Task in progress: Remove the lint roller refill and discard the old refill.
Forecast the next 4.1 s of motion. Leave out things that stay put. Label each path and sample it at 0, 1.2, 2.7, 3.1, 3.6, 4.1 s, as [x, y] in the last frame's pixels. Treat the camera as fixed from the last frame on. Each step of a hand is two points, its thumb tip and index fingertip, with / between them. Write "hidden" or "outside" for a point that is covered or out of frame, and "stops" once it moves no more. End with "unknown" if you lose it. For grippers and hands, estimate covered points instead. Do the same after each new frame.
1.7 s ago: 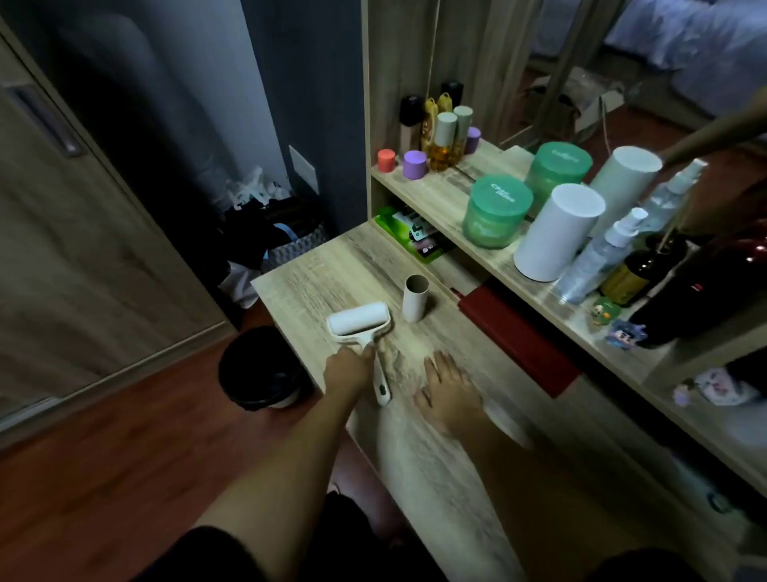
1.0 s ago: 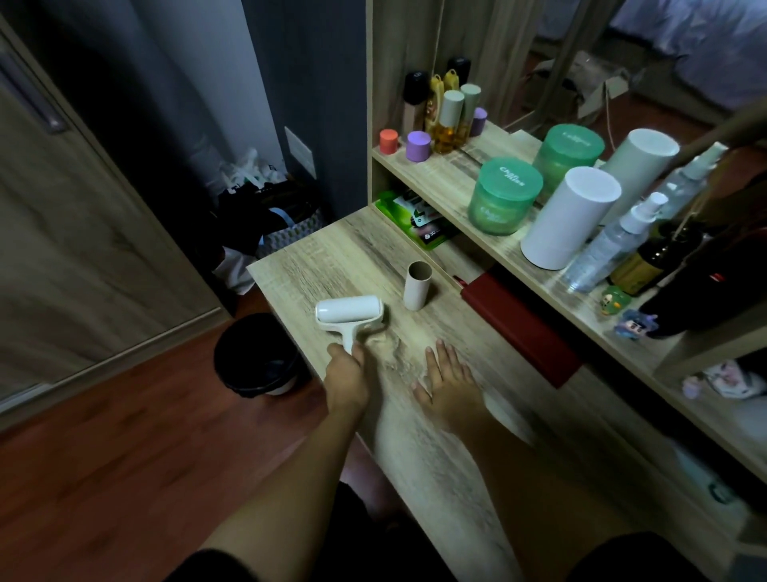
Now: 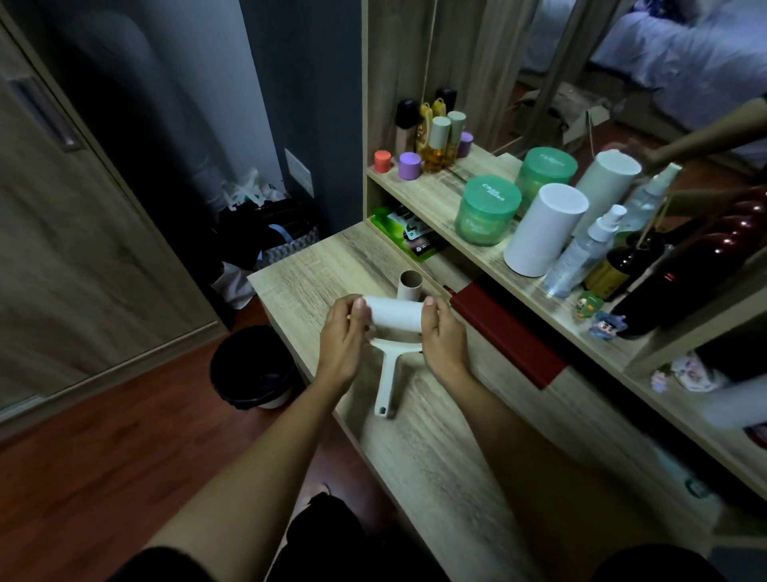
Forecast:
white lint roller handle: [392, 353] [421, 349] [411, 362] [429, 375] stops
old white lint refill roll: [394, 313] [411, 308] [392, 323] [389, 342] [364, 341] [375, 333]
left hand: [364, 298]/[366, 304] [397, 304]/[374, 309] [373, 318]/[363, 314] [374, 336]/[369, 331] [347, 339]/[340, 342] [358, 331]/[356, 330]
right hand: [429, 300]/[421, 302] [446, 289]/[434, 301] [429, 313]/[418, 304] [431, 330]/[419, 326] [447, 344]/[446, 334] [406, 323]/[404, 303]

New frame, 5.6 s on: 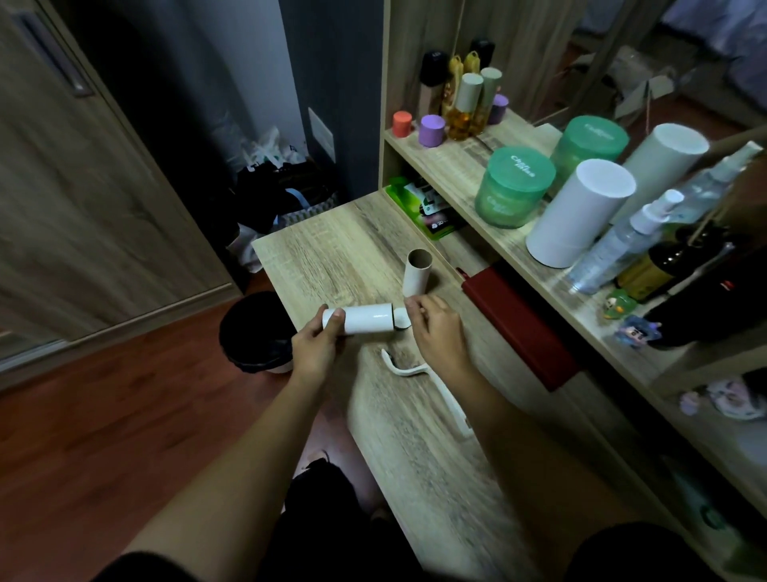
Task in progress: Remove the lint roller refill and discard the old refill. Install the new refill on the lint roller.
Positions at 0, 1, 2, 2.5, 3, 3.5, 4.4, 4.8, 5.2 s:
old white lint refill roll: [360, 319] [429, 292] [271, 275] [276, 333] [277, 340] stops
left hand: [341, 312]/[333, 307] [382, 338]/[370, 318] [183, 281]/[183, 281] [206, 307]/[202, 306] unknown
right hand: [409, 302]/[406, 302] [452, 290]/[457, 279] [241, 272]/[253, 257] [249, 309]/[258, 307] unknown

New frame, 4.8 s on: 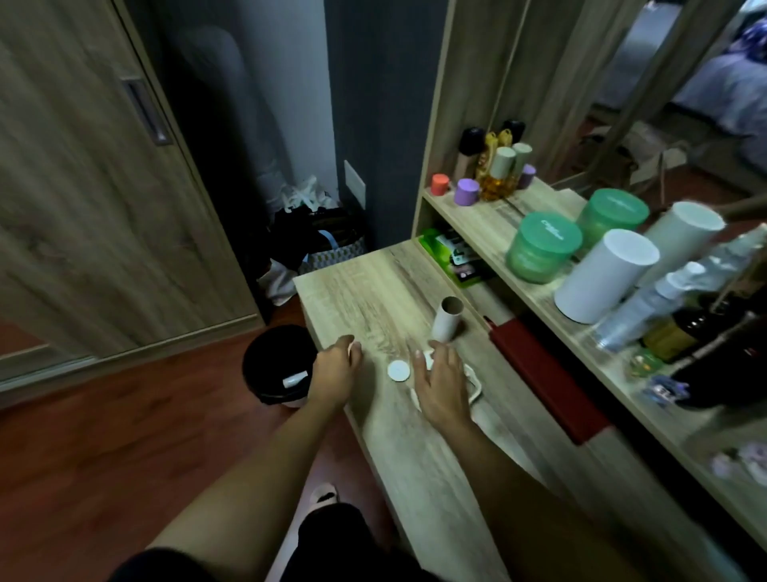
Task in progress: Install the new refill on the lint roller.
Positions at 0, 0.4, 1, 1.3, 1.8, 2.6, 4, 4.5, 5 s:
new white lint refill roll: [447, 319] [447, 319] [449, 312] [440, 324] [439, 323] [416, 300] [392, 305] [400, 305] [409, 296]
white round end cap: [428, 359] [428, 359] [428, 359] [428, 359] [428, 359] [430, 361] [426, 300] [426, 298] [428, 292]
white round end cap: [398, 371] [398, 371] [402, 363] [407, 311] [417, 316] [399, 304] hidden hidden hidden
left hand: [359, 343]/[355, 338] [402, 371]/[397, 354] [404, 366]/[399, 360] [410, 321]/[404, 298] [419, 327]/[418, 303] [404, 314]/[396, 293] [363, 303]/[374, 303] [374, 310]/[381, 306] [389, 286]/[390, 294]
right hand: [421, 349]/[432, 349] [447, 343]/[476, 321] [439, 328]/[455, 318] [440, 343]/[444, 318] [438, 341]/[438, 311] [424, 370]/[424, 345] [418, 315]/[424, 285] [419, 309]/[425, 289] [447, 326]/[450, 283]

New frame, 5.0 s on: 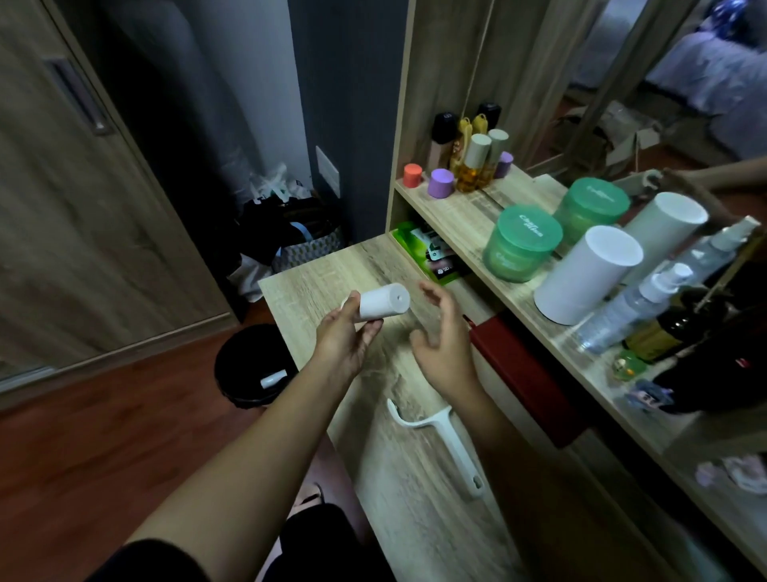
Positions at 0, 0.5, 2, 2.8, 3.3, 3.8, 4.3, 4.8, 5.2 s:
white lint roller handle: [440, 420] [437, 417] [418, 357] [410, 362] [411, 369] [421, 380] [439, 371] [430, 369] [321, 338]
new white lint refill roll: [380, 302] [384, 314] [377, 336] [373, 341] [384, 334] [400, 336] [424, 323] [417, 317] [318, 287]
left hand: [357, 291]/[360, 300] [365, 304]/[369, 316] [397, 369]/[378, 310] [392, 377]/[381, 311] [398, 352]/[378, 303] [407, 358]/[394, 298] [406, 365]/[409, 345] [388, 344]/[377, 312] [269, 299]/[263, 272]
right hand: [421, 335]/[422, 288] [443, 395]/[451, 411] [420, 318]/[419, 336] [416, 321]/[415, 339] [417, 349]/[406, 343] [427, 362]/[412, 342] [444, 362]/[432, 358] [432, 355]/[423, 358] [309, 340]/[325, 323]

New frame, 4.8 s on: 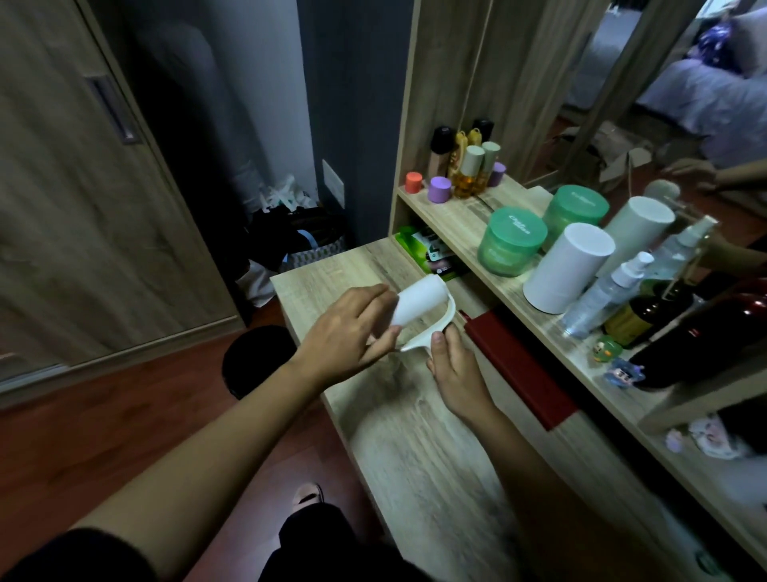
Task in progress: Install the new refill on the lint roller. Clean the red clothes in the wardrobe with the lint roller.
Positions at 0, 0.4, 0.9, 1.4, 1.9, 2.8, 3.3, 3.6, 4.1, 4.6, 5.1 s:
white lint roller handle: [428, 340] [346, 312] [164, 239] [147, 152] [160, 97] [50, 82] outside outside outside outside outside
new white lint refill roll: [417, 300] [331, 271] [146, 208] [130, 125] [146, 73] [31, 54] outside outside outside outside outside
wooden sliding wardrobe door: [93, 210] [93, 210] [93, 210] [93, 210] outside outside outside outside outside stops
left hand: [392, 320]/[382, 294] [289, 278]/[283, 257] [59, 201]/[66, 193] [87, 159]/[82, 160] [105, 120]/[103, 126] outside outside outside outside outside outside
right hand: [430, 332]/[422, 338] [322, 316]/[336, 304] [145, 245]/[167, 238] [129, 150]/[146, 153] [145, 98]/[162, 104] [29, 83]/[49, 91] outside outside outside outside outside

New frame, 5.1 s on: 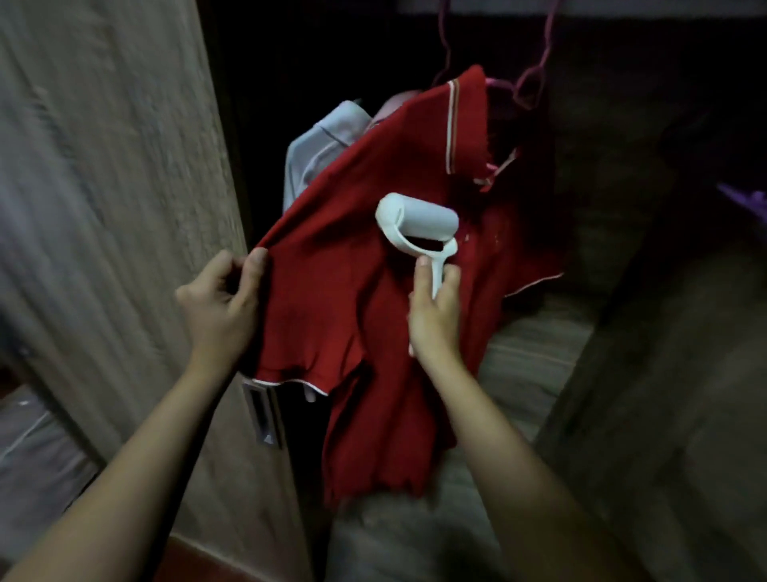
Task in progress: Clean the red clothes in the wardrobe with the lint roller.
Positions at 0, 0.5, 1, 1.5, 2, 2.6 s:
white lint roller handle: [436, 258] [422, 231] [432, 278] [387, 425] [395, 312] [443, 301]
new white lint refill roll: [419, 217] [396, 188] [412, 250] [371, 412] [375, 289] [426, 274]
red polo shirt: [401, 288] [388, 271] [397, 269] [404, 259] [407, 255] [401, 262]
right hand: [422, 259]/[423, 271] [416, 230]/[411, 248] [423, 281]/[421, 292] [379, 414]/[387, 422] [388, 317]/[389, 325] [437, 307]/[431, 315]

